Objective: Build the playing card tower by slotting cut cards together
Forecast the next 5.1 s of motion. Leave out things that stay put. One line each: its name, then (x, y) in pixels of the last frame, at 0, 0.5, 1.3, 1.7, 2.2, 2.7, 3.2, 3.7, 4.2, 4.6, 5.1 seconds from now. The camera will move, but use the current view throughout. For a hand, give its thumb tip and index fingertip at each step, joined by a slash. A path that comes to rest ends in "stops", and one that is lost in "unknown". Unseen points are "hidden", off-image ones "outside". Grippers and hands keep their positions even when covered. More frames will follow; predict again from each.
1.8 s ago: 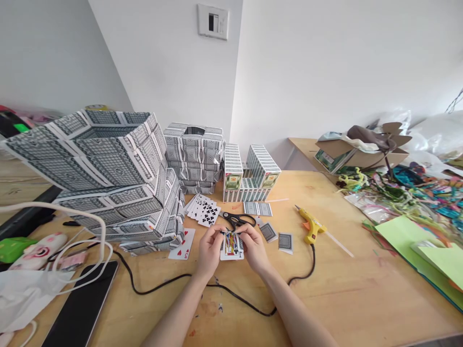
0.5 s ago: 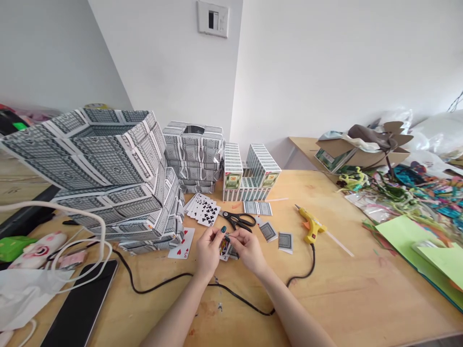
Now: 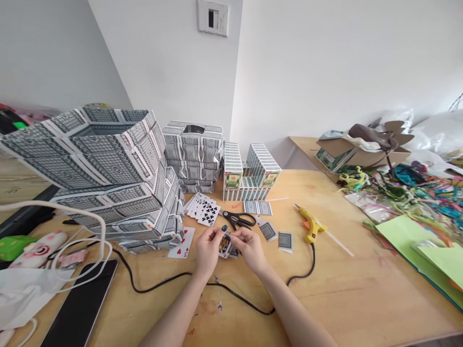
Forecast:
folded face-card piece with patterned back: (226, 245) (228, 231) (222, 238) (224, 232) (223, 238) (225, 238) (225, 241) stops
left hand: (224, 230)/(223, 235) (226, 232)/(222, 234) (216, 226)/(217, 223) (216, 229)/(220, 228) (214, 235)/(218, 233) (218, 232)/(221, 228) (216, 234)/(219, 230) (218, 235)/(220, 233) (221, 232)/(220, 235) (222, 234)/(221, 236) (225, 235)/(220, 245)
right hand: (230, 237)/(233, 241) (238, 228)/(235, 224) (228, 242)/(229, 239) (228, 239)/(231, 237) (231, 235)/(229, 237) (233, 234)/(232, 232) (232, 234)/(232, 237) (232, 235)/(231, 236) (235, 234)/(232, 236) (232, 237)/(231, 243) (230, 236)/(233, 245)

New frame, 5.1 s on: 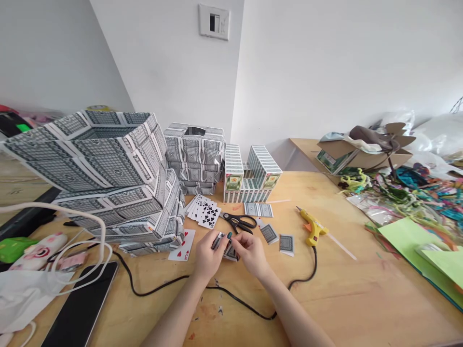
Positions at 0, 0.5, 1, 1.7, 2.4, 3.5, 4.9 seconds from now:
folded face-card piece with patterned back: (227, 247) (229, 253) (231, 255) (228, 256) (228, 235) (232, 236) (236, 232)
left hand: (226, 238)/(221, 247) (226, 235)/(221, 249) (226, 237)/(223, 251) (224, 234)/(219, 250) (222, 234)/(220, 243) (226, 232)/(228, 237) (231, 244)/(231, 242)
right hand: (231, 239)/(234, 248) (231, 239)/(233, 246) (235, 245)/(232, 246) (231, 244)/(230, 246) (233, 235)/(235, 236) (244, 234)/(236, 226) (245, 231)/(239, 223)

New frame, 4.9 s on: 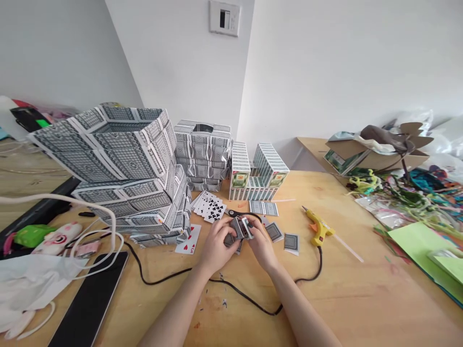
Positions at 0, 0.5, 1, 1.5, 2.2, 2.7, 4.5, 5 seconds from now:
right hand: (251, 228)/(245, 220) (244, 229)/(240, 219) stops

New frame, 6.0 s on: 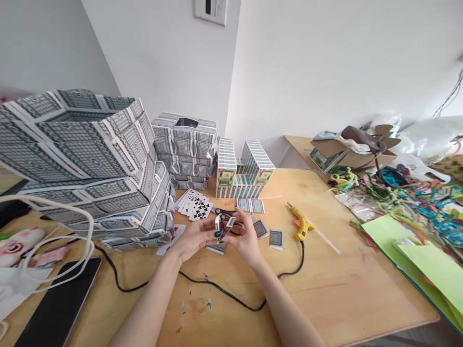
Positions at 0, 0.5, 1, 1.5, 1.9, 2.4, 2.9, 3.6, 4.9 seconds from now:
folded face-card piece with patterned back: (225, 226) (224, 226) (222, 226) (225, 229) (222, 225) (223, 227) (221, 234) (232, 210) (225, 204)
clubs playing card: (200, 207) (200, 207) (200, 207) (200, 207) (200, 207) (200, 207) (200, 207) (199, 208) (224, 218)
clubs playing card: hidden hidden hidden hidden hidden hidden hidden (188, 200) (209, 209)
left hand: (220, 233)/(225, 221) (219, 235)/(223, 215) (216, 234)/(224, 216) (219, 236)/(227, 218) (216, 232)/(224, 214) (222, 234)/(224, 214) (216, 228)/(215, 225) (202, 220)/(196, 206) (202, 223)/(206, 213)
right hand: (223, 239)/(234, 211) (229, 228)/(227, 220) (227, 230)/(225, 225) (229, 229)/(230, 228) (228, 233)/(225, 222) (228, 228)/(230, 227) (227, 227)/(224, 230) (238, 219)/(235, 215) (233, 221)/(230, 222)

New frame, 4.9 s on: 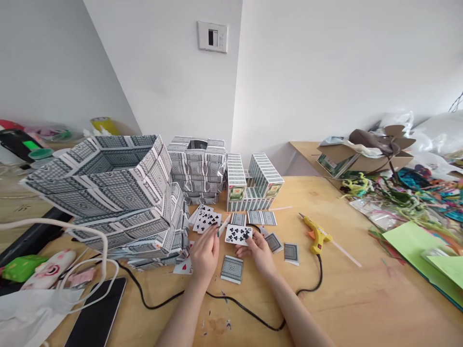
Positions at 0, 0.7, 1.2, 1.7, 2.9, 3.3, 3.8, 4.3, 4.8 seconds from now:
clubs playing card: (224, 226) (237, 242) stops
left hand: (217, 240)/(221, 229) (227, 241)/(228, 241) (226, 240)/(223, 251) (227, 240)/(228, 243) (231, 243)/(234, 238) (231, 242)/(232, 242) (229, 240)/(228, 249) (227, 240)/(228, 250) (226, 240)/(230, 244)
right hand: (248, 236)/(244, 237) (244, 240)/(240, 238) (244, 241)/(239, 240) (243, 241)/(238, 240) (243, 243)/(240, 247) (243, 243)/(241, 248) (242, 244)/(240, 248) (240, 245)/(238, 247) (241, 244)/(237, 245)

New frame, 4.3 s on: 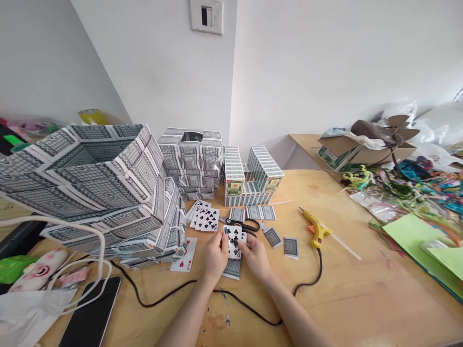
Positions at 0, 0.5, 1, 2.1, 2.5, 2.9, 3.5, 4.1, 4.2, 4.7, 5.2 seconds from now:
left hand: (225, 236)/(225, 246) (224, 237)/(228, 240) (228, 238)/(230, 246) (229, 243)/(231, 248) (228, 243)/(230, 250) (226, 242)/(229, 248) (226, 240)/(227, 247) (226, 238)/(225, 248) (226, 238)/(226, 248) (231, 239)/(231, 248) (231, 241)/(234, 236)
right hand: (238, 241)/(236, 243) (239, 240)/(235, 241) (240, 239)/(235, 240) (241, 239)/(235, 239) (240, 241)/(235, 241) (240, 244)/(237, 246) (240, 242)/(237, 247) (242, 240)/(236, 240) (242, 240)/(238, 243) (244, 241)/(241, 239) (247, 237)/(244, 239)

